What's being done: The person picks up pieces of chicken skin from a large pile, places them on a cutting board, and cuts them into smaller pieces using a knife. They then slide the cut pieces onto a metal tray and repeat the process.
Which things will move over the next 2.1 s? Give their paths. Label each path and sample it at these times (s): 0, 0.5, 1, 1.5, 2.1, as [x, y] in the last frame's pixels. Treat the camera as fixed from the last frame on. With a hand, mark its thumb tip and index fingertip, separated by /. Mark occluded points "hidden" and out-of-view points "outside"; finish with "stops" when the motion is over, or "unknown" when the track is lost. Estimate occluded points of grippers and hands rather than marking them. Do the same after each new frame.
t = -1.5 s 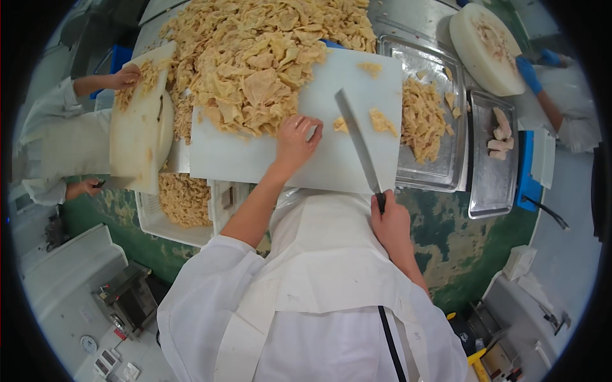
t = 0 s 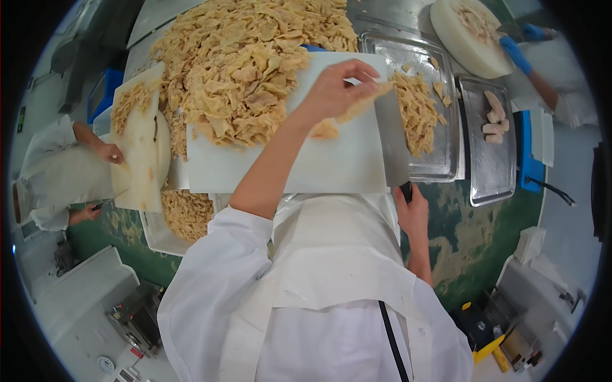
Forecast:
cleaver with black handle: [394, 143] [398, 142] [388, 148] [375, 145] [382, 146]
long piece of chicken skin: [363, 101] [368, 120] [362, 122] stops
small piece of chicken skin: [324, 129] [324, 129] [324, 129] [316, 123] [295, 125]
left hand: [372, 86]/[373, 78] [360, 123]/[357, 110] [347, 126]/[347, 122] [325, 132]/[323, 119] [353, 128]/[353, 118]
right hand: [398, 188]/[403, 192] [401, 190]/[407, 195] [394, 194]/[401, 197] [387, 193]/[394, 196] [394, 194]/[401, 194]

